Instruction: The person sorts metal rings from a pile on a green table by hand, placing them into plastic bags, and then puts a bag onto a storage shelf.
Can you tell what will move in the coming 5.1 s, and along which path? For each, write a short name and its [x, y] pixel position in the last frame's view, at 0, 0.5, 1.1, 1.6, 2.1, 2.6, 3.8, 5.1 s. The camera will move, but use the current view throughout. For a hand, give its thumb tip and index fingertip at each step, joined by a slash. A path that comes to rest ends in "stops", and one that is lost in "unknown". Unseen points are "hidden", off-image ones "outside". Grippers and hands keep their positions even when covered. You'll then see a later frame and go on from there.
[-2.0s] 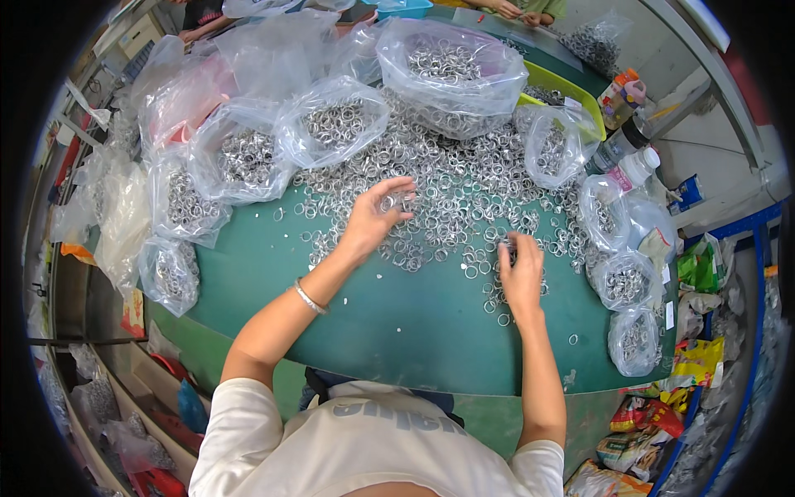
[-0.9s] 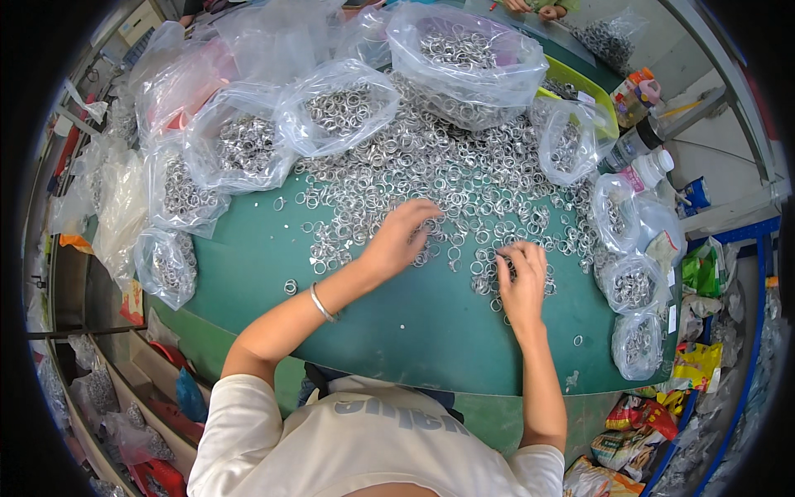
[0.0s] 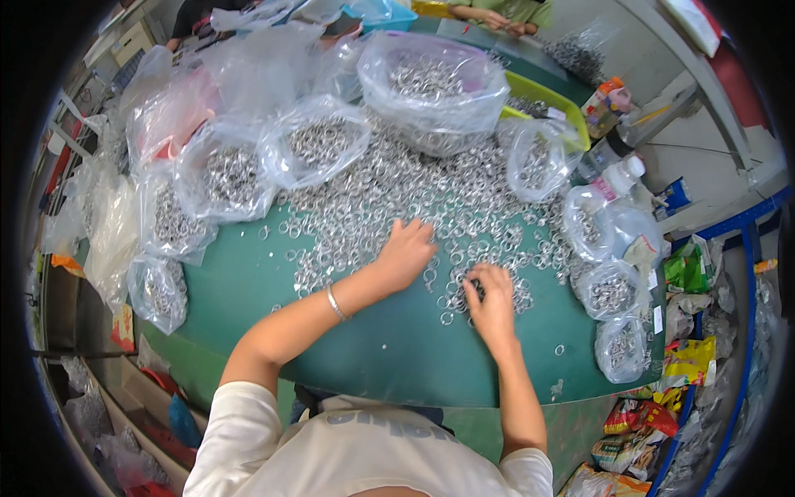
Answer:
pile of loose silver metal rings: [407, 224] [414, 202] [414, 204] [416, 206] [418, 206] [430, 207] stops
silver metal ring: hidden hidden hidden hidden [423, 255] [429, 253] [457, 248] hidden
left hand: [421, 252]/[430, 252] [418, 252]/[421, 246] [418, 259]/[430, 255] [419, 259]/[420, 255] [416, 259]/[421, 255] [422, 256]/[425, 250] [453, 239]/[456, 237] [508, 116]/[510, 114]
right hand: [467, 284]/[472, 278] [455, 267]/[459, 260] [454, 265]/[456, 260] [455, 263]/[457, 258] [454, 263]/[456, 258] [454, 261]/[455, 258] [454, 264]/[454, 258] [444, 271]/[444, 263]

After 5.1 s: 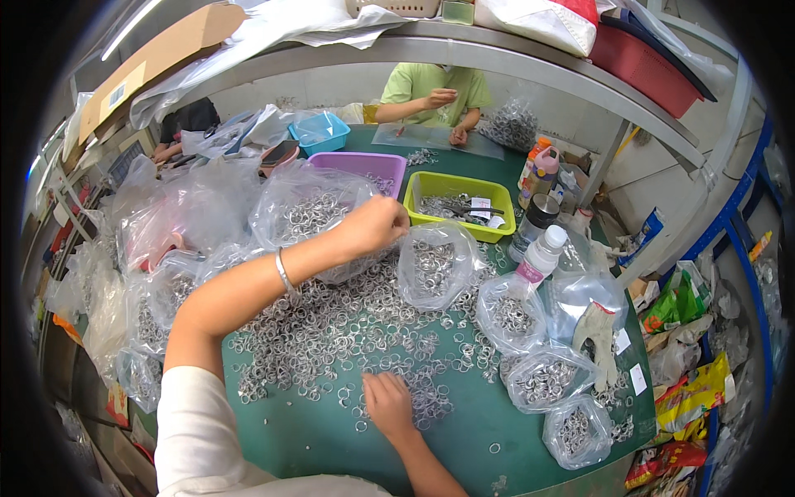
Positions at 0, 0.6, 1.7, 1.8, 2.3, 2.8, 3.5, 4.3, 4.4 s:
pile of loose silver metal rings: [348, 329] [348, 329] [348, 329] [348, 329] [356, 322] [333, 332] stops
left hand: [400, 232]/[404, 228] [409, 186]/[406, 186] [385, 154]/[388, 148] [401, 170]/[401, 162] [329, 369]/[332, 338] [317, 392]/[318, 376] [318, 379]/[321, 362] [334, 395]/[336, 379] [334, 394]/[335, 379]
right hand: [366, 383]/[364, 376] [365, 385]/[364, 377] [366, 385]/[364, 378] [367, 385]/[365, 378] [367, 382]/[366, 376] [385, 366]/[384, 362] [369, 387]/[365, 379] [351, 346]/[354, 339] [349, 344]/[353, 339]

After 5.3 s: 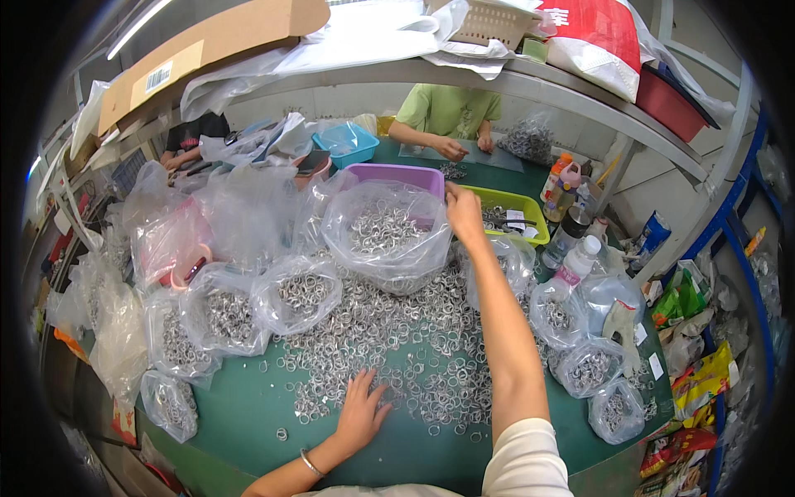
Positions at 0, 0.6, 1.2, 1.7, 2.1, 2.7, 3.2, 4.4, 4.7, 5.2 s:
left hand: [388, 407]/[385, 386] [386, 405]/[386, 389] [368, 408]/[380, 390] [371, 367]/[375, 338] [381, 378]/[388, 357] [396, 385]/[393, 364] [386, 391]/[377, 360] [378, 394]/[374, 367] [374, 395]/[380, 380] [365, 373]/[369, 360]
right hand: [449, 193]/[445, 185] [412, 397]/[405, 368] [415, 396]/[414, 385] [387, 382]/[390, 350] [402, 390]/[400, 379] [503, 225]/[503, 215] [376, 368]/[376, 345] [402, 397]/[405, 381] [408, 381]/[409, 374] [422, 368]/[418, 358]

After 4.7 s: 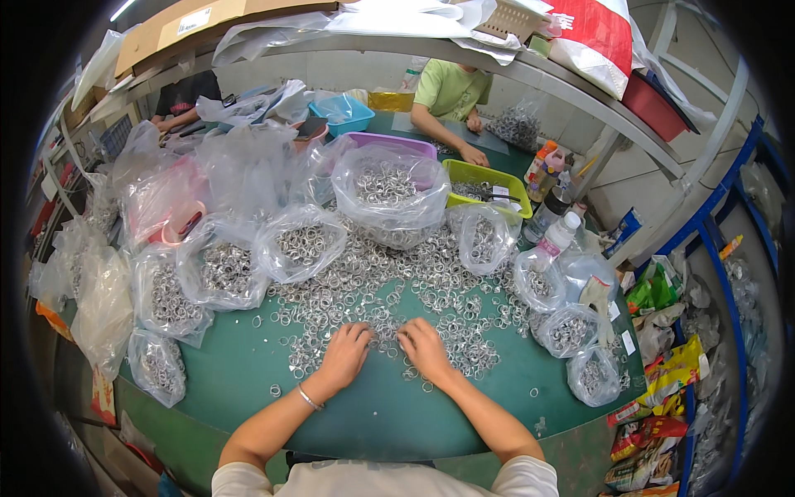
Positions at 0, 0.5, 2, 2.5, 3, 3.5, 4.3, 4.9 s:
left hand: [366, 351]/[373, 336] [357, 329]/[361, 317] [376, 343]/[382, 326] [371, 349]/[378, 335] [361, 316]/[364, 307] [373, 328]/[375, 317] [362, 338]/[375, 308] [382, 350]/[384, 342]
right hand: [400, 337]/[401, 330] [416, 324]/[411, 314] [407, 341]/[406, 332] [416, 358]/[420, 342] [403, 344]/[408, 324] [413, 330]/[412, 321] [418, 368]/[421, 344] [403, 332]/[400, 323]

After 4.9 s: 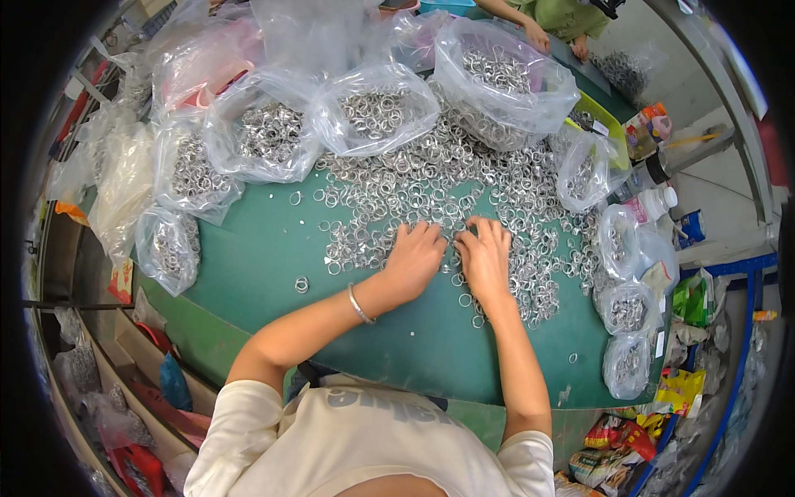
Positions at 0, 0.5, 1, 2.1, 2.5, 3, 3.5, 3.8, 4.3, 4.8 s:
pile of loose silver metal rings: [450, 196] [447, 196] [447, 196] [443, 199] [440, 199] [441, 194] [437, 195] stops
silver metal ring: hidden [491, 245] [442, 262] hidden hidden hidden hidden hidden hidden hidden
silver metal ring: hidden [429, 225] [431, 275] hidden hidden hidden hidden hidden hidden hidden
left hand: [434, 259]/[440, 250] [424, 234]/[423, 218] [421, 244]/[440, 252] [372, 247]/[373, 244] [368, 276]/[378, 266] [344, 231]/[338, 216] [335, 229]/[328, 211] [353, 263]/[351, 251] [328, 230]/[328, 223] [351, 255]/[359, 255]
right hand: [465, 245]/[464, 233] [486, 222]/[480, 220] [444, 259]/[441, 250] [447, 259]/[447, 243] [418, 266]/[413, 248] [419, 260]/[416, 245] [419, 240]/[417, 230] [401, 246]/[396, 234] [383, 245]/[386, 234] [380, 233]/[376, 220]

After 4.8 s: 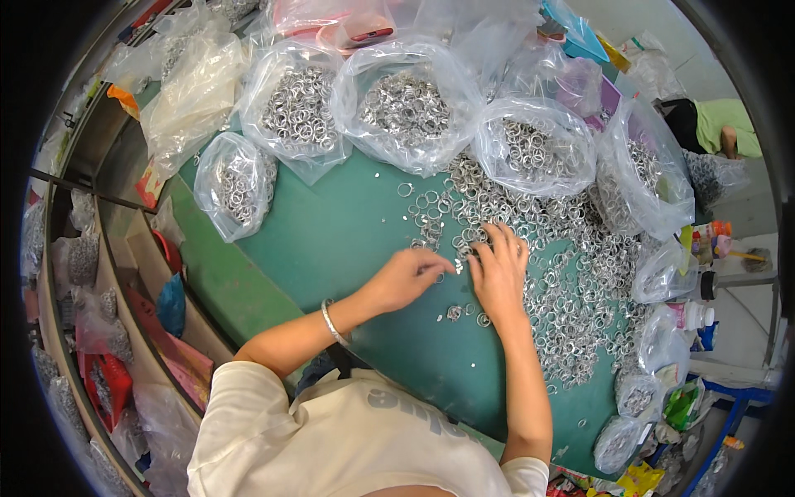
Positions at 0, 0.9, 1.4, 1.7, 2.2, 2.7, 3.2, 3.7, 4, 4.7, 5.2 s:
pile of loose silver metal rings: [540, 242] [543, 241] [544, 240] [540, 242] [536, 243] [530, 248] [527, 246] [525, 245] [526, 248] [528, 251] [530, 258]
silver metal ring: hidden hidden hidden hidden hidden hidden [517, 296] [504, 303] [518, 309] [524, 350] [482, 374]
left hand: [445, 269]/[450, 271] [452, 251]/[453, 242] [465, 312]/[468, 320] [433, 297]/[436, 281] [431, 260]/[433, 245] [450, 319]/[457, 298] [444, 261]/[457, 238] [471, 287]/[475, 277] [473, 284]/[474, 277] [461, 335]/[465, 321] [459, 360]/[464, 346]
right hand: [475, 256]/[476, 242] [467, 256]/[474, 252] [477, 254]/[486, 231] [504, 293]/[506, 284] [513, 290]/[523, 278] [495, 335]/[518, 310] [519, 302]/[523, 293] [506, 304]/[509, 304] [518, 309]/[520, 307] [524, 350]/[527, 346] [510, 379]/[520, 371]

